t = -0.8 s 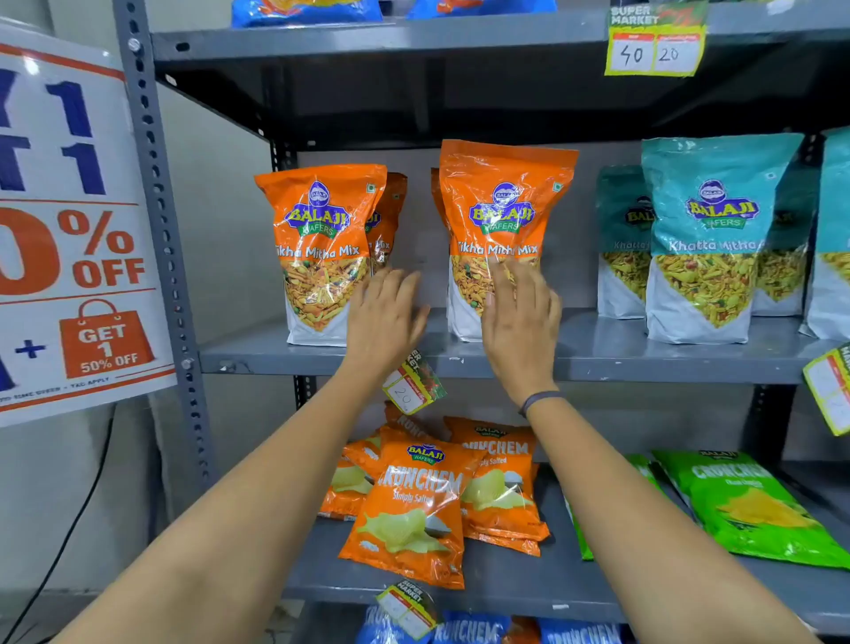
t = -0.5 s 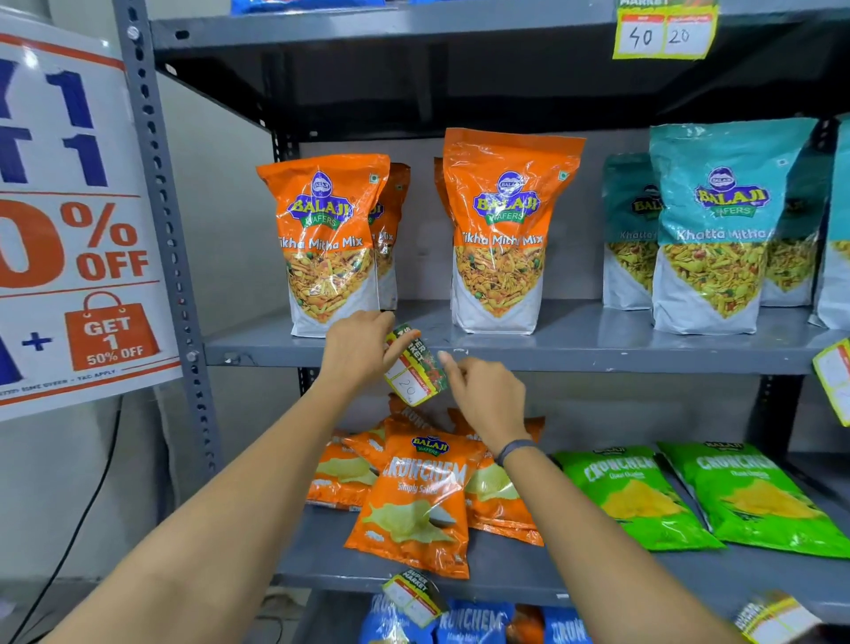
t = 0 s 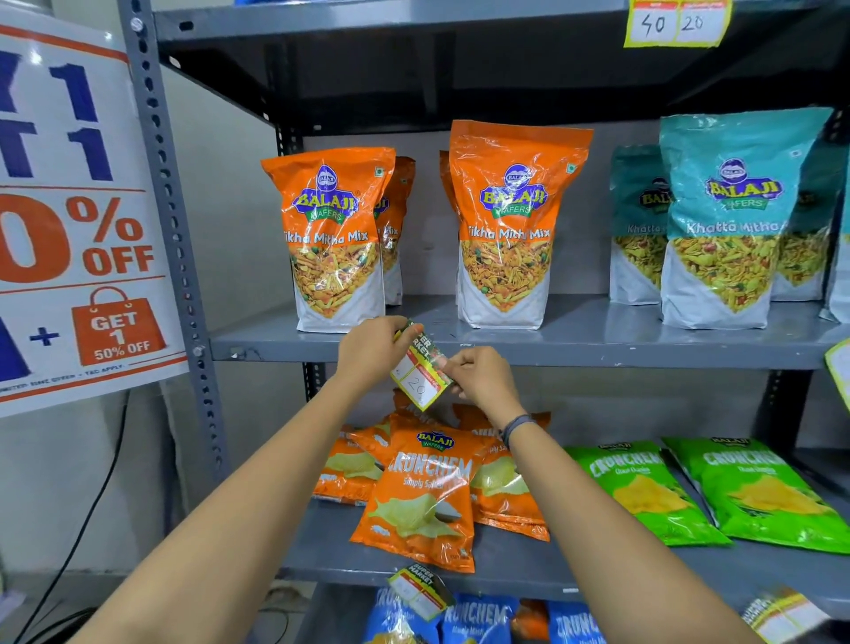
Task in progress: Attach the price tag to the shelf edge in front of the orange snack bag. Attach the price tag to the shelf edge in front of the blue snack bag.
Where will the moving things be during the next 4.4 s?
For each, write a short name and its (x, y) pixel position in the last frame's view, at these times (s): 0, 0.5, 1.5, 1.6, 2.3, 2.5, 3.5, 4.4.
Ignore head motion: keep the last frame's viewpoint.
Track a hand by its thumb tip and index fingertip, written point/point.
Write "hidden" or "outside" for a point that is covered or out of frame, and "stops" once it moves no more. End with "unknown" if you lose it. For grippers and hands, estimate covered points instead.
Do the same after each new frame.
yellow-bordered price tag: (421, 372) (417, 388) (449, 376) stops
yellow-bordered price tag: (841, 370) (841, 370) (841, 370) (841, 370) outside outside outside outside
left hand: (418, 322)/(402, 345) (405, 365)/(390, 365) (424, 345)/(386, 335) (463, 342)/(439, 331) outside/(834, 324) outside/(841, 334) outside/(828, 360) (828, 460)/(798, 498)
right hand: (434, 357)/(441, 378) (427, 364)/(451, 369) (484, 335)/(501, 347) (538, 332)/(549, 347) outside outside outside outside

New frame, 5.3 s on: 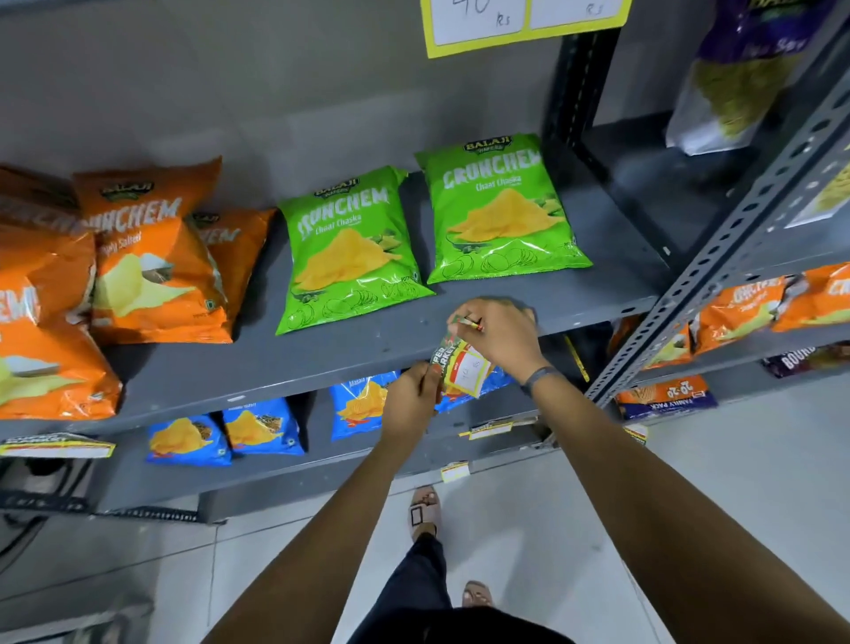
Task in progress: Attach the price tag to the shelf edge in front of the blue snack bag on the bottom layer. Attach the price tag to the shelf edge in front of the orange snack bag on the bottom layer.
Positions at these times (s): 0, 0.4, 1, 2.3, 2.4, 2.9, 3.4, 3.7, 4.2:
yellow-bordered price tag: (461, 365) (459, 374) (447, 375) (434, 367) stops
yellow-bordered price tag: (56, 446) (56, 446) (56, 446) (56, 446) (42, 447) (105, 441) (108, 453) (116, 449) (111, 439)
left hand: (431, 368)/(438, 389) (425, 365)/(420, 382) (408, 370)/(402, 374) (116, 436)/(108, 457) (23, 456)/(16, 466) (31, 425)/(22, 440) (28, 459)/outside (39, 455)/(29, 468) (32, 449)/(24, 462)
right hand: (450, 323)/(451, 320) (457, 344)/(466, 342) (476, 368)/(483, 365) (237, 410)/(239, 413) (178, 437)/(183, 446) (97, 439)/(99, 454) (91, 437)/(118, 439) (130, 441)/(133, 449) (103, 430)/(124, 437)

